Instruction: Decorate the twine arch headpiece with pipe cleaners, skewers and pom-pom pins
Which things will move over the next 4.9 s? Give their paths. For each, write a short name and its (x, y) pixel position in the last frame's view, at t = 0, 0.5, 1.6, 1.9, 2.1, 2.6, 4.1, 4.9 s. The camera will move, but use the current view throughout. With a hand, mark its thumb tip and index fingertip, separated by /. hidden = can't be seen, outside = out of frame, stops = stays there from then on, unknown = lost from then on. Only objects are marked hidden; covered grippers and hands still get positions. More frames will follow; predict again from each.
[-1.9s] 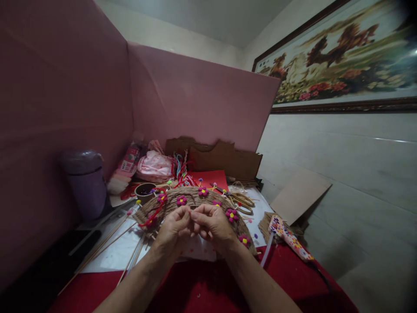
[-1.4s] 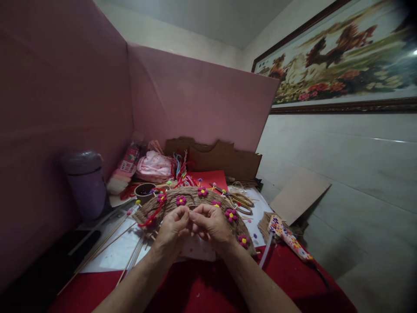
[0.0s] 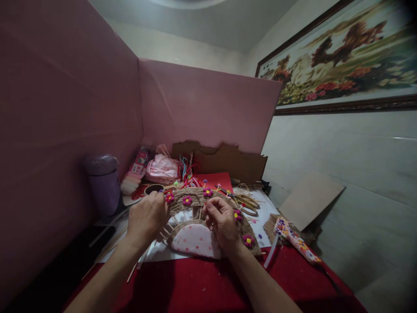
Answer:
left hand: (166, 202)/(162, 206) (166, 189)/(165, 193) (205, 204)/(205, 208) (203, 205)/(203, 210) (202, 205)/(201, 212) stops
right hand: (207, 202)/(208, 207) (208, 202)/(209, 207) (211, 206)/(206, 205) (207, 208)/(204, 208) stops

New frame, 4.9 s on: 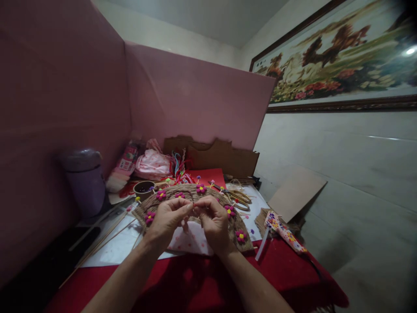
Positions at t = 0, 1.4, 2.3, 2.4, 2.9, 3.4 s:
floral hot glue gun: (284, 231) (284, 231) (278, 222) (278, 222) (280, 220) (307, 204)
right hand: (198, 206)/(196, 209) (196, 207)/(193, 205) (279, 232)/(278, 221) (278, 232)/(278, 221) (282, 228)/(282, 219) (296, 216)/(293, 216)

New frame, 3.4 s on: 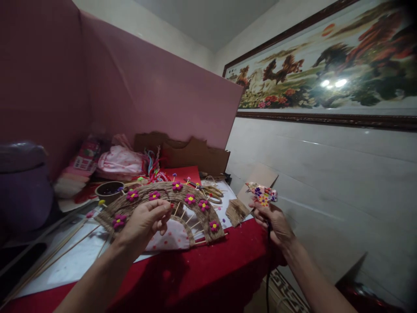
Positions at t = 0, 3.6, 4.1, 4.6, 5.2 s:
floral hot glue gun: (263, 193) (216, 222) (218, 221) (247, 214) (244, 222)
short stick pin with red pom-pom: (171, 206) (184, 216) (183, 217) (183, 215) (175, 208)
left hand: (175, 205)/(169, 212) (185, 217)/(179, 225) (184, 217)/(178, 224) (185, 216)/(179, 223) (177, 209)/(171, 218)
right hand: (256, 203)/(254, 204) (212, 238)/(211, 242) (214, 234)/(211, 237) (248, 222)/(244, 214) (235, 211)/(229, 206)

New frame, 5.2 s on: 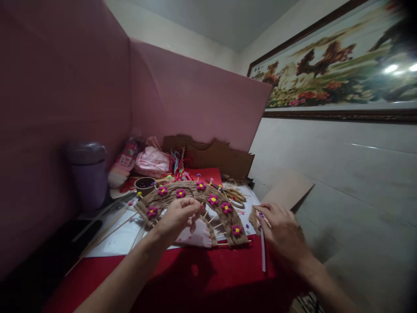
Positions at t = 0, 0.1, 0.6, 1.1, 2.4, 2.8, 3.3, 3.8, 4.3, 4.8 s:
twine arch headpiece with pink flowers: (193, 195) (193, 195) (192, 197) (194, 199) (206, 205) stops
short stick pin with red pom-pom: (201, 205) (189, 194) (129, 192) (128, 197) (145, 204) (145, 208) (147, 208) stops
left hand: (203, 206)/(197, 214) (190, 193)/(187, 198) (128, 189)/(127, 191) (131, 193)/(130, 197) (147, 200)/(144, 205) (150, 204)/(144, 211) (152, 207)/(146, 213) stops
right hand: (260, 216)/(254, 210) (235, 212)/(231, 212) (142, 203)/(144, 205) (137, 211)/(142, 207) (149, 224)/(148, 214) (149, 223)/(149, 217) (150, 223)/(148, 215) (151, 222)/(149, 214) stops

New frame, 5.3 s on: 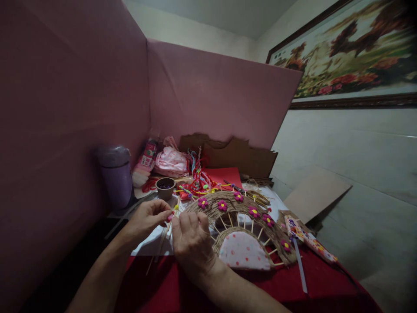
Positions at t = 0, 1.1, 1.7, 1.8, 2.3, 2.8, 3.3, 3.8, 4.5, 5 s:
left hand: (176, 213)/(171, 216) (176, 212)/(171, 216) (176, 213)/(171, 217) (176, 213)/(171, 217) (177, 212)/(171, 216) (171, 212)/(174, 208) (168, 214)/(175, 210) (169, 215)/(176, 211) (171, 215)/(177, 211) (172, 213)/(175, 205)

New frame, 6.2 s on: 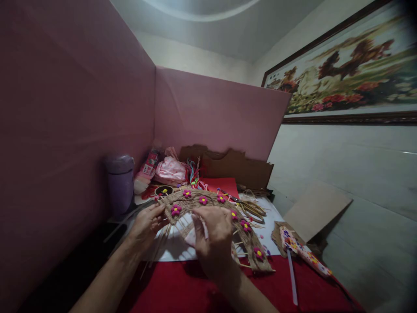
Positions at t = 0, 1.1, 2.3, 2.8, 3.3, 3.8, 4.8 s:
twine arch headpiece with pink flowers: (214, 203) (196, 207) (191, 207) stops
bunch of colorful pipe cleaners: (195, 182) (209, 187) (207, 189) (206, 187) (207, 185) (206, 187) (202, 184)
left hand: (169, 207)/(169, 205) (157, 204)/(154, 200) (162, 197)/(152, 190) (166, 203)/(157, 199) (173, 201)/(170, 209) (171, 201)/(170, 205) (180, 205)/(175, 215)
right hand: (198, 219)/(194, 215) (233, 199)/(229, 214) (229, 189)/(221, 205) (255, 189)/(242, 193) (236, 194)/(233, 199) (227, 195)/(226, 199) (218, 192)/(216, 192)

